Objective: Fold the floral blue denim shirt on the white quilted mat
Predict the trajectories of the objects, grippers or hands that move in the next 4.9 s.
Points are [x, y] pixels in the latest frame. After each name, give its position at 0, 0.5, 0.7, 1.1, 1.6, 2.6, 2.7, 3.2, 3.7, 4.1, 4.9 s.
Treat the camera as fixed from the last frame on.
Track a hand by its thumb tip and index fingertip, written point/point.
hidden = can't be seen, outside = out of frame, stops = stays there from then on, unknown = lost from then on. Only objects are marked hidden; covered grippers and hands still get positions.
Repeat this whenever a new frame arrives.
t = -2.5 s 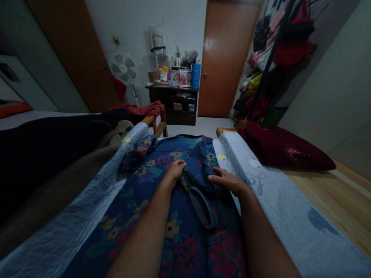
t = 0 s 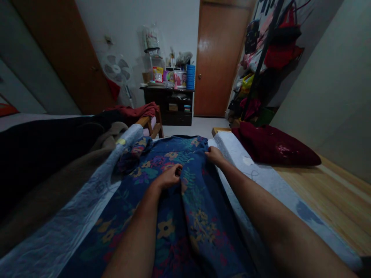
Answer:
floral blue denim shirt: [172, 192] [173, 191] [173, 192] [174, 190] [174, 190] [174, 191] [174, 190] [172, 191] [173, 193] [173, 192] [175, 199]
left hand: [186, 181]/[186, 172] [188, 179]/[188, 177] [185, 182]/[184, 181] [191, 168]/[193, 164] [204, 176]/[200, 164] [205, 180]/[203, 169] [207, 182]/[202, 168] [192, 170]/[190, 162] [186, 167]/[190, 165] [203, 165]/[202, 157] [206, 178]/[206, 175]
right hand: [206, 153]/[205, 153] [205, 144]/[204, 145] [206, 144]/[205, 144] [202, 144]/[201, 146] [202, 145]/[200, 145] [202, 145]/[199, 143] [201, 146]/[198, 143] [207, 158]/[207, 154] [218, 193]/[220, 182] [225, 214]/[224, 198] [249, 269]/[236, 237]

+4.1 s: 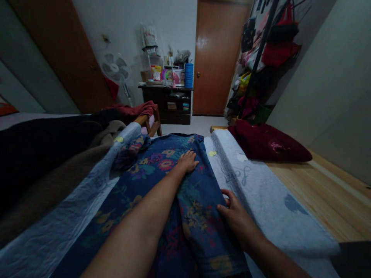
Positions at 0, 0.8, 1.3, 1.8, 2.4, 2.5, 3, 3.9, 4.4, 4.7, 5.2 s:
floral blue denim shirt: [168, 187] [170, 193] [167, 200] [166, 204] [165, 201] [165, 200] [166, 199] [165, 191] [167, 188] stops
left hand: [199, 161]/[197, 154] [201, 174]/[201, 171] outside/[217, 238] [212, 274]/[216, 266] outside outside [201, 248]/[205, 231] [198, 199]/[197, 186] [193, 175]/[190, 165] [196, 177]/[190, 165] [197, 178]/[191, 165]
right hand: [215, 206]/[216, 191] [233, 252]/[225, 227] [233, 267]/[229, 231] [254, 275]/[239, 262] [212, 227]/[207, 207] [208, 228]/[205, 208] [205, 230]/[205, 207] [197, 178]/[202, 168] [195, 163]/[195, 156] [194, 154]/[197, 150] [196, 139]/[198, 141]

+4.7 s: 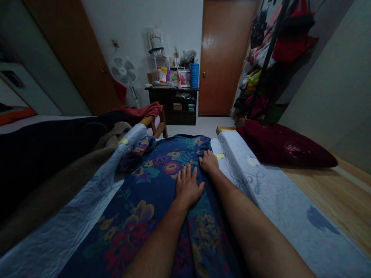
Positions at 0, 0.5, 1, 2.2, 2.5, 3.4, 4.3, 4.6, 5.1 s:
floral blue denim shirt: [173, 190] [172, 189] [172, 190] [172, 190] [173, 190] [171, 192] [169, 202] [169, 210] [169, 214]
left hand: [202, 182]/[196, 168] [204, 183]/[197, 169] [202, 178]/[194, 167] [204, 181]/[198, 168] [205, 182]/[195, 168] [196, 181]/[194, 169] [203, 226]/[194, 200] outside/[205, 242] outside/[216, 274]
right hand: [200, 156]/[204, 153] [202, 141]/[204, 142] [204, 144]/[203, 141] [196, 150]/[197, 144] [196, 152]/[200, 145] [201, 168]/[205, 160] [211, 236]/[210, 213] [239, 266]/[234, 237] [252, 271]/[245, 249]

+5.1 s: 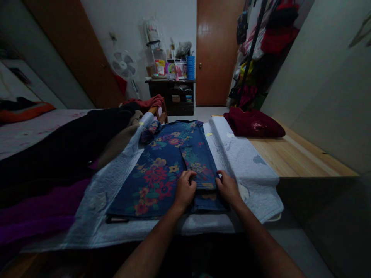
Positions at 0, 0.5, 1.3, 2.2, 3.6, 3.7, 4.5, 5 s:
left hand: [192, 183]/[198, 176] [195, 178]/[196, 173] [193, 174]/[187, 161] [195, 170]/[192, 159] [199, 178]/[199, 167] [199, 178]/[200, 168] [199, 189]/[199, 175] [199, 192]/[195, 177]
right hand: [217, 179]/[216, 173] [208, 178]/[205, 170] [201, 184]/[200, 172] unknown

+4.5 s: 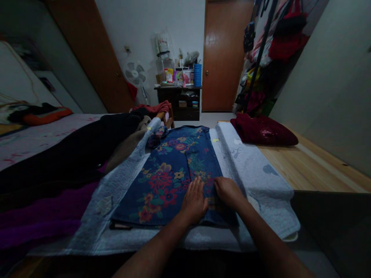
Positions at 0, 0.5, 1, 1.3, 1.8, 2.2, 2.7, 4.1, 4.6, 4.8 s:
floral blue denim shirt: [180, 163] [180, 161] [179, 160] [180, 161] [179, 161] [180, 162] [182, 162] [182, 164] [186, 163] [188, 162]
left hand: [205, 198]/[205, 183] [205, 201]/[200, 184] [199, 194]/[198, 187] [188, 167]/[189, 164] [162, 144]/[160, 137] [167, 148]/[168, 144] [182, 155]/[186, 149] [162, 185]/[171, 177] [162, 185]/[168, 181] [169, 191]/[177, 183]
right hand: [215, 182]/[213, 184] [196, 161]/[199, 158] [190, 153]/[193, 147] [190, 153]/[193, 147] [190, 153]/[193, 147] [191, 153]/[193, 147] [193, 153]/[192, 144] unknown

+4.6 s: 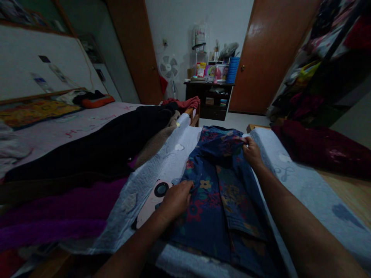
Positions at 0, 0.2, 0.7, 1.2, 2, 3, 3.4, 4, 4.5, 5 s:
left hand: [188, 195]/[194, 191] [196, 205]/[205, 196] [201, 213]/[207, 208] [210, 199]/[211, 194] [209, 199]/[207, 184] [201, 202]/[199, 183] [203, 202]/[204, 187] [207, 198]/[204, 183] [206, 202]/[205, 188] [214, 225]/[212, 202]
right hand: [243, 144]/[239, 142] [251, 142]/[247, 140] [246, 149]/[242, 142] [252, 162]/[251, 154] [245, 157]/[241, 152] [214, 170]/[220, 163] [216, 192]/[218, 179] [218, 202]/[220, 189] [217, 223]/[213, 210] [226, 226]/[217, 210]

